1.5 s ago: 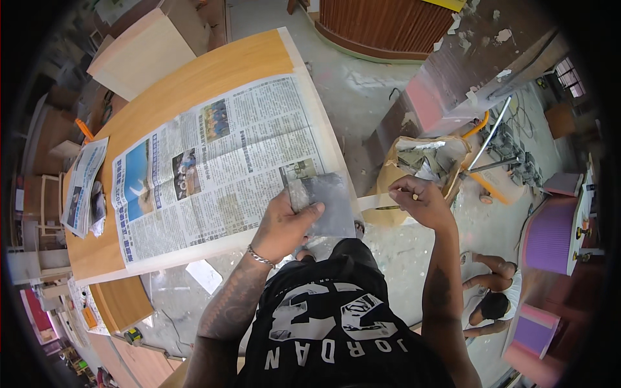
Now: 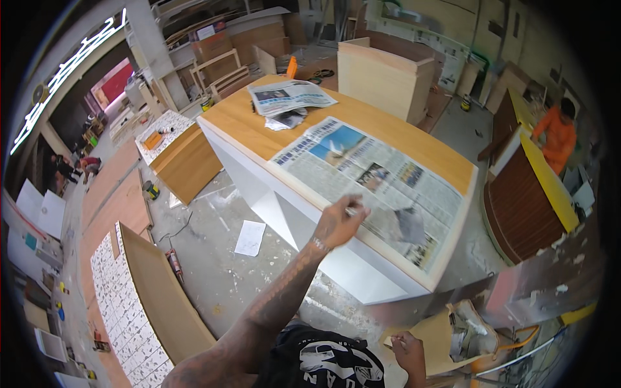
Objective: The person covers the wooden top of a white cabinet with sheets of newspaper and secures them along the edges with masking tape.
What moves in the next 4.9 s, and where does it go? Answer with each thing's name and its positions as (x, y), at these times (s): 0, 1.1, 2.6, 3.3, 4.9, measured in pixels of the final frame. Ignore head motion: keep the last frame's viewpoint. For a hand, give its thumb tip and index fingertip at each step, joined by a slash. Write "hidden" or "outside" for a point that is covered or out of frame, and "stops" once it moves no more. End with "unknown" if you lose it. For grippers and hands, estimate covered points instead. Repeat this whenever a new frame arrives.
newspaper sheet with red and blue headlines: (289, 96) (285, 98) (276, 122) (298, 117) (323, 86)
orange nail gun: hidden (235, 90) (259, 82) (256, 74) (256, 74)
left hand: (367, 208)/(357, 196) (211, 187)/(213, 186) (270, 97)/(268, 90) (209, 112)/(216, 90) (255, 40)/(262, 42)
right hand: (393, 337)/(394, 335) (254, 107)/(259, 95) (204, 76)/(212, 74) (274, 54)/(287, 57) (353, 129)/(356, 131)

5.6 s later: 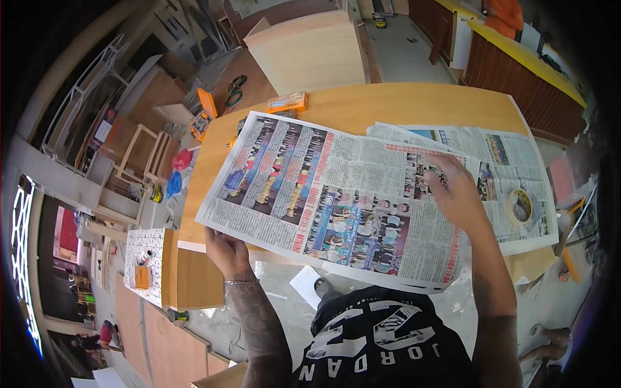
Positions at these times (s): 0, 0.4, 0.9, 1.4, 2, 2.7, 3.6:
newspaper sheet with red and blue headlines: (408, 138) (395, 134) (474, 125) (588, 213) (575, 274) (334, 177) (198, 275)
newspaper sheet with green headline and group photos: (335, 199) (335, 198) (292, 162) (381, 28) (455, 127) hidden (419, 131)
left hand: (210, 220)/(213, 206) (229, 225)/(241, 206) (200, 136)/(208, 122) unknown
right hand: (433, 173)/(433, 155) (409, 134)/(411, 121) (503, 87)/(502, 85) unknown

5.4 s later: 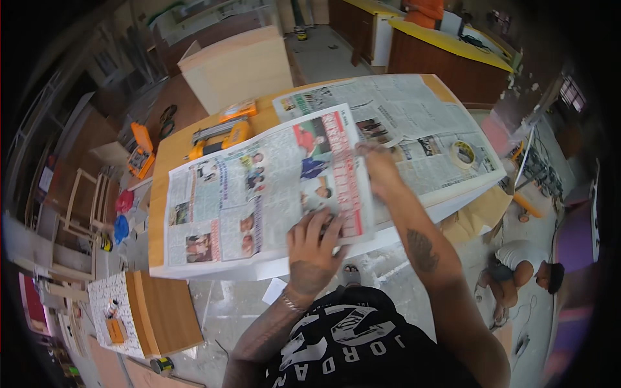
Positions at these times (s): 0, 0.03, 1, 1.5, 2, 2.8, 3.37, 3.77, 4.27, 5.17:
gray metal scraper blade: hidden hidden (476, 157) (498, 161) (485, 141) hidden hidden hidden hidden (340, 327)
masking tape roll: (463, 154) (463, 154) (462, 153) (475, 160) (457, 173) stops
newspaper sheet with red and blue headlines: (270, 194) (267, 189) (239, 190) (250, 197) (270, 205) (253, 217) (239, 266) (216, 218) (280, 179) (249, 224)
left hand: (336, 243)/(336, 224) (334, 240)/(336, 222) (176, 239)/(177, 233) (253, 229)/(259, 220) (316, 213)/(314, 213) (292, 243)/(283, 236) (182, 295)/(183, 280) (139, 228)/(140, 202) (210, 161)/(210, 154) (255, 319)/(254, 312)
right hand: (356, 141)/(354, 141) (356, 146)/(354, 144) (477, 164)/(475, 151) (495, 165)/(491, 152) (496, 135)/(495, 128) (362, 197)/(355, 184) (369, 308)/(366, 299) (348, 336)/(342, 331) (280, 315)/(276, 305) (318, 296)/(314, 293)

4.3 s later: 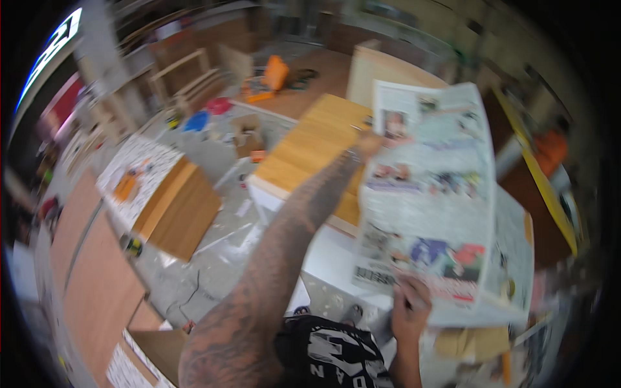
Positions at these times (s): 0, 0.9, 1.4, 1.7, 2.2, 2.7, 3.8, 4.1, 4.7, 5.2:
gray metal scraper blade: hidden (384, 328) (386, 338) (391, 335) (403, 325) (411, 320) (400, 318) (422, 310) (472, 291) (504, 261)
newspaper sheet with red and blue headlines: (427, 194) (376, 208) (376, 208) (374, 208) (378, 211) (376, 211) (404, 220) (401, 224) (406, 222) (465, 214)
left hand: (380, 141)/(378, 135) (315, 286)/(315, 279) (317, 259)/(302, 251) (318, 257)/(309, 248) (313, 258)/(307, 258) (308, 258)/(302, 262) (339, 242)/(341, 247) (331, 263)/(331, 269) (387, 289)/(378, 276) (468, 279)/(478, 250)
right hand: (396, 287)/(398, 277) (404, 295)/(398, 291) (397, 332)/(395, 326) (401, 330)/(400, 325) (406, 334)/(405, 327) (408, 342)/(416, 325) (400, 319)/(397, 315) (427, 309)/(425, 302) (480, 286)/(478, 282) (508, 254)/(500, 255)

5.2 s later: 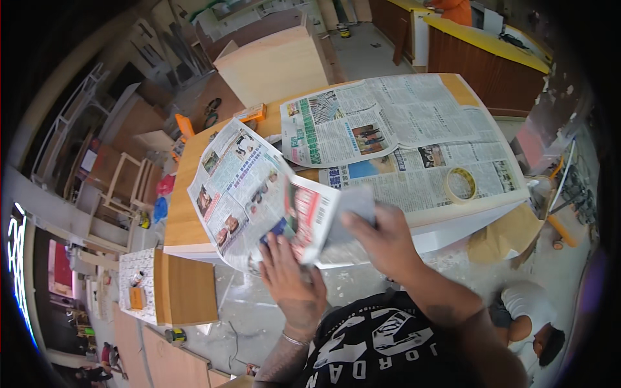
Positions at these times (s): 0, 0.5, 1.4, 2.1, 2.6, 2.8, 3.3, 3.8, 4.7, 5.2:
gray metal scraper blade: (347, 223) (356, 102) (412, 216) (408, 205) (408, 205) (410, 203) (400, 187) (394, 177) (379, 159) (370, 152)
newspaper sheet with red and blue headlines: (254, 199) (225, 140) (322, 173) (320, 175) (319, 177) (319, 175) hidden hidden (311, 177) (312, 174)
left hand: (309, 264)/(277, 235) (303, 160)/(286, 128) (368, 246)/(369, 207) unknown
right hand: (342, 213)/(341, 215) (357, 81)/(345, 78) (418, 206)/(418, 202) (416, 196)/(419, 189) (414, 197)/(414, 184) (416, 194)/(416, 183) (405, 178)/(401, 169) (398, 170)/(395, 164) (380, 156)/(378, 150) (367, 149)/(366, 141)

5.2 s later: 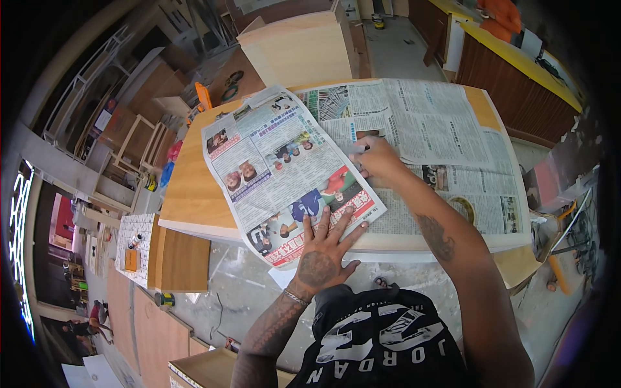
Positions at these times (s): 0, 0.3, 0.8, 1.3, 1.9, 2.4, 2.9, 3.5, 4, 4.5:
gray metal scraper blade: (357, 157) (353, 154) (348, 157) (342, 148) (330, 140) (321, 129) (311, 118) (305, 107) (300, 102) (303, 100)
newspaper sheet with red and blue headlines: (288, 175) (283, 170) (282, 169) (277, 170) (275, 172) (276, 173) (273, 171) (273, 166) (273, 163) hidden
left hand: (356, 262)/(366, 223) (352, 264)/(359, 221) (296, 139)/(283, 120) stops
right hand: (353, 154)/(355, 145) (358, 151)/(362, 144) (350, 152)/(355, 145) (346, 140)/(351, 134) (330, 134)/(336, 128) (317, 124)/(321, 120) (307, 113)/(310, 109) (303, 100)/(307, 97) (300, 97)/(303, 93) (304, 94)/(306, 90)

